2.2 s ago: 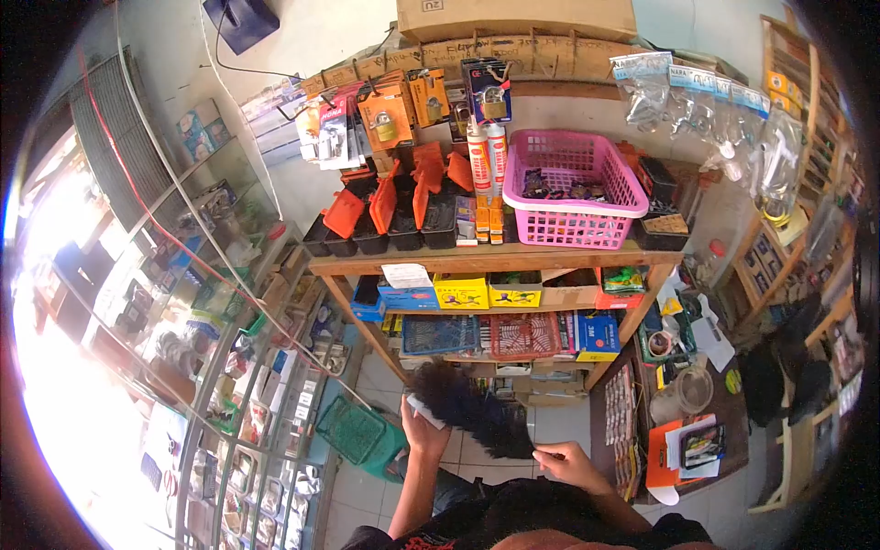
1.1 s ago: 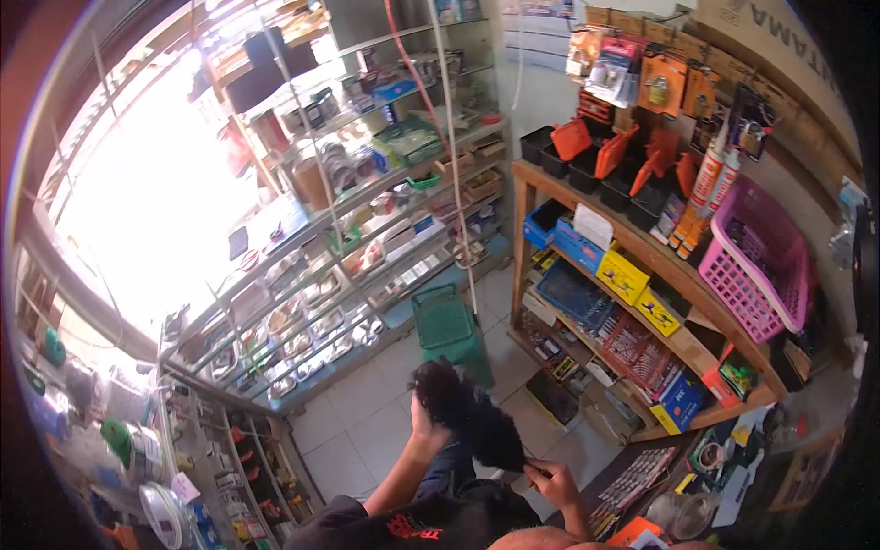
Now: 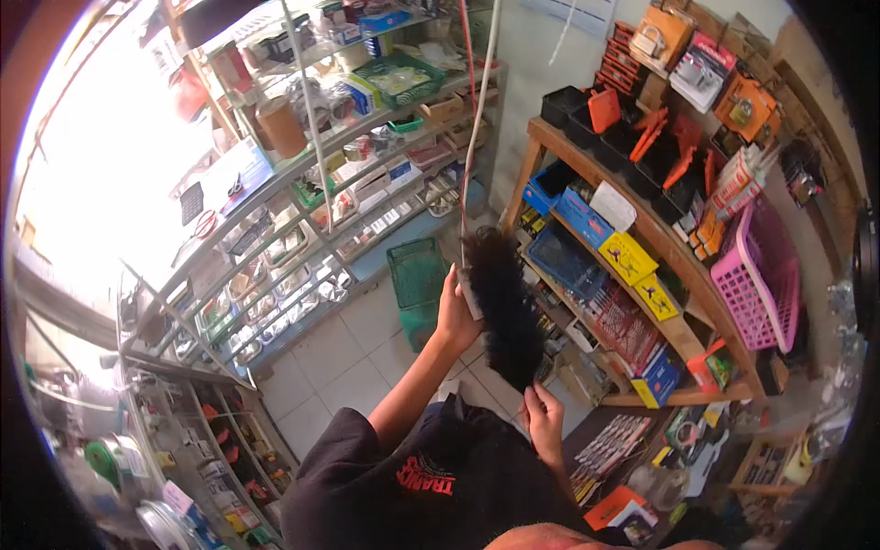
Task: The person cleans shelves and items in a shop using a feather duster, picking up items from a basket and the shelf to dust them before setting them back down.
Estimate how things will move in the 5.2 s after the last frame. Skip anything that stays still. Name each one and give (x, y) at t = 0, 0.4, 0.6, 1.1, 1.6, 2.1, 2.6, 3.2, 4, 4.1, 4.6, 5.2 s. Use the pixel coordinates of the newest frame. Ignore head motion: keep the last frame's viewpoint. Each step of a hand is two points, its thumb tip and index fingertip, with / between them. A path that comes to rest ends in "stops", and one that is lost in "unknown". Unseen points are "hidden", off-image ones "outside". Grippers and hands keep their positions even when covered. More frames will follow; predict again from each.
black feather duster with pink handle: (507, 316) (487, 295) (503, 262) (544, 280) (588, 298) (584, 304) (590, 294) (579, 318) (753, 292) (769, 281) (791, 289) (832, 316)
brass padlock in dark blue pack: (469, 294) hidden hidden hidden (549, 241) hidden hidden hidden (594, 301) (594, 300) (675, 253) (830, 233)
left hand: (461, 269)/(487, 261) (452, 235)/(481, 228) (454, 193)/(484, 184) (542, 200)/(578, 190) (539, 216)/(570, 221) (542, 252)/(562, 256) (586, 233)/(618, 236) (594, 234)/(626, 240) (606, 295)/(609, 287) (607, 303)/(609, 290) (682, 266)/(686, 254) (829, 247)/(831, 220)
right hand: (528, 392)/(521, 381) (512, 371)/(504, 373) (520, 346)/(511, 342) (567, 356)/(559, 366) (608, 377)/(603, 369) (617, 378)/(608, 385) (608, 369)/(601, 366) (603, 389)/(600, 383) (768, 375)/(777, 347) (785, 364)/(792, 339) (792, 287)/(805, 279) (834, 258)/(833, 241)

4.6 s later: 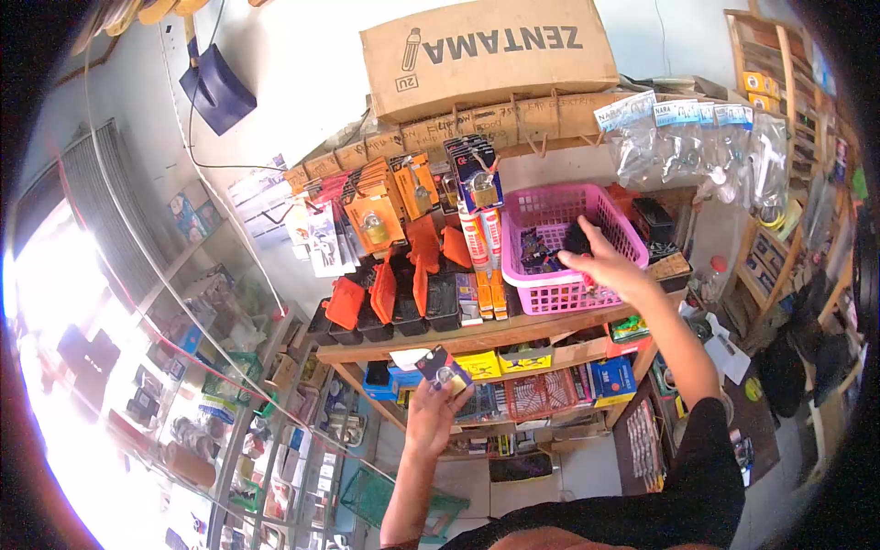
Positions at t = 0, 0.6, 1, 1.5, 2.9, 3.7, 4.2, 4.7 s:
black feather duster with pink handle: (577, 245) (597, 244) (597, 244) (590, 237) (610, 208) (603, 212) (612, 236) (627, 313)
brass padlock in dark blue pack: (444, 373) (507, 206) (496, 203) (480, 184) stops
left hand: (447, 383)/(448, 367) (504, 233)/(488, 204) (500, 216)/(484, 183) (495, 196)/(469, 158) (574, 253)/(565, 250) (575, 250)/(563, 236) (563, 208)/(555, 201) (592, 179)/(601, 173)
right hand: (563, 258)/(578, 222) (515, 234)/(507, 216) (509, 218)/(506, 206) (573, 267)/(572, 261) (624, 219)/(621, 224) (619, 231)/(617, 235) (657, 295)/(655, 258) (679, 374)/(669, 368)

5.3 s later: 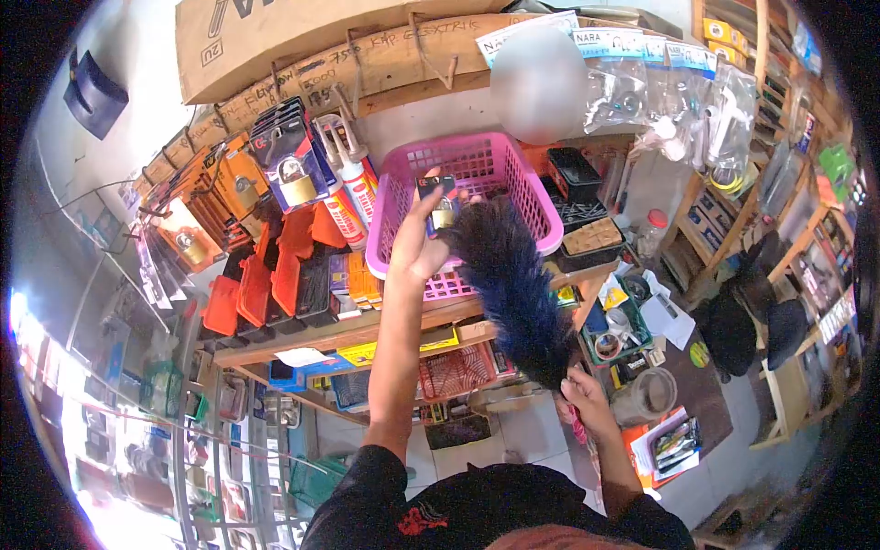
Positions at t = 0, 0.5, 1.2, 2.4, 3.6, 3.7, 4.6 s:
black feather duster with pink handle: (520, 296) (485, 257) (481, 263) (453, 270) (462, 272) (459, 262) (469, 269)
left hand: (437, 193)/(437, 171) (406, 180)/(445, 170) (409, 178)/(451, 170) (409, 192)/(449, 179) (403, 179)/(455, 174) (399, 179)/(453, 171) (413, 184)/(453, 176)
right hand: (562, 385)/(557, 389) (534, 342)/(527, 318) (517, 363)/(508, 351) (505, 363)/(507, 330) (495, 367)/(495, 344) (491, 358)/(487, 344) (463, 368)/(467, 380)

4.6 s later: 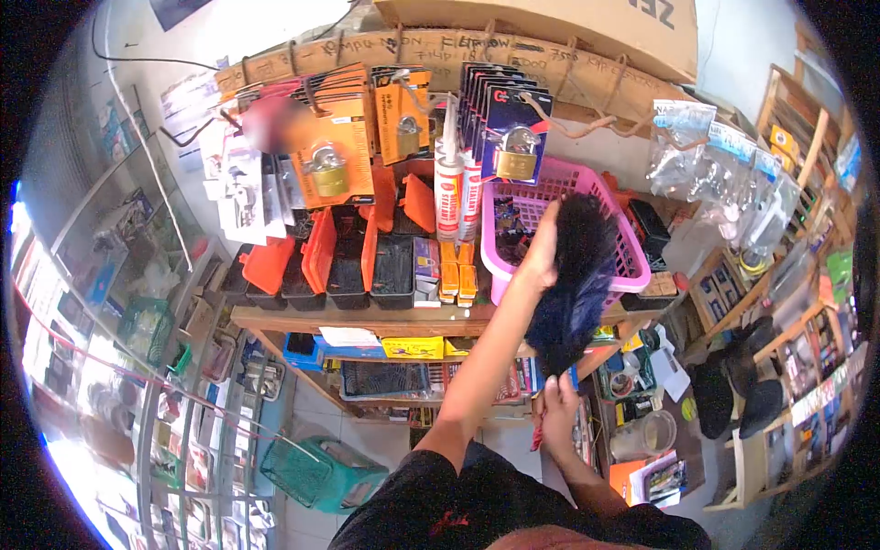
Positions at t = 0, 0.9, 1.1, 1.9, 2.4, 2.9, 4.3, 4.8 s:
black feather duster with pink handle: (573, 289) (562, 318) (570, 326) (582, 309) (590, 291) (588, 281) (590, 282) (574, 279)
right hand: (548, 379)/(547, 392) (540, 402)/(539, 414) (549, 406)/(549, 418) (559, 396)/(554, 401) (570, 383)/(567, 397) (568, 375)/(564, 377) (594, 374)/(591, 388) (592, 366)/(587, 378)

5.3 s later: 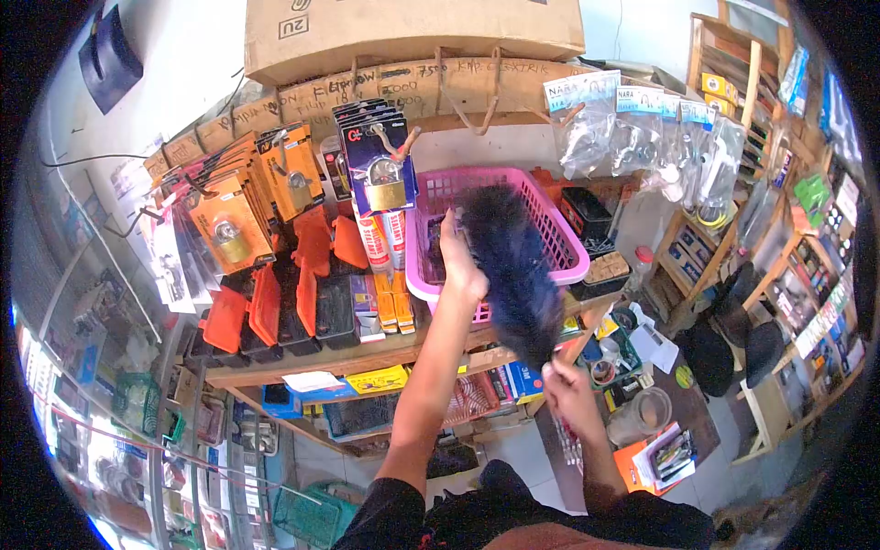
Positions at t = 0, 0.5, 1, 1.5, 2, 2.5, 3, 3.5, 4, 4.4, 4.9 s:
black feather duster with pink handle: (514, 280) (524, 277) (498, 284) (523, 240) (497, 227) (503, 234) (478, 226) (483, 227) (486, 227) (489, 228) (507, 233)
brass padlock in dark blue pack: hidden (472, 235) (472, 236) (472, 237) (476, 236) (478, 238) (455, 243) (425, 210) (416, 203) (403, 203) (395, 175)
left hand: (450, 209)/(495, 198) (448, 207)/(491, 197) (451, 214)/(504, 205) (445, 214)/(465, 213) (445, 213)/(468, 217) (453, 208)/(467, 216) (469, 231)/(440, 213) (438, 222)/(366, 152) (419, 199)/(354, 144) (397, 198)/(359, 177) (394, 170)/(364, 187)
right hand: (544, 371)/(546, 386) (551, 365)/(554, 382) (539, 371)/(541, 383) (576, 321)/(568, 290) (530, 241)/(523, 223) (521, 226)/(521, 224) (481, 289)/(480, 250) (448, 233)/(435, 207) (447, 227)/(431, 203) (508, 222)/(505, 191) (528, 247)/(527, 256)

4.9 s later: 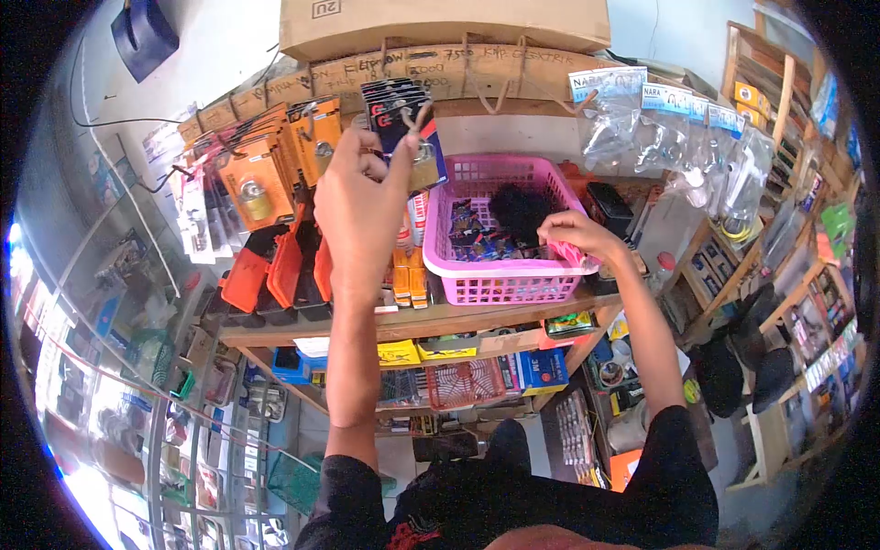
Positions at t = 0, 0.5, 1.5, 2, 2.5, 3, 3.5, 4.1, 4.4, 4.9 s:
black feather duster with pink handle: (525, 219) (534, 220) (540, 204) (534, 202) (529, 204) (524, 203) (528, 205) (532, 197) stops
left hand: (412, 143)/(383, 157) (405, 166)/(362, 139) (465, 223)/(471, 204) (469, 244)/(475, 242) (480, 237)/(477, 230) (473, 231)/(474, 224) (488, 216)/(479, 215) (483, 230)/(475, 235) (468, 209)/(464, 207) (473, 225)/(473, 219)
right hand: (544, 234)/(543, 244) (542, 236)/(545, 250) (578, 196)/(556, 191) (570, 210)/(554, 199) (570, 209)/(551, 204) (570, 210)/(550, 206) (576, 205)/(556, 200) (581, 196)/(562, 192) (584, 197)/(564, 193) (578, 201)/(561, 197)

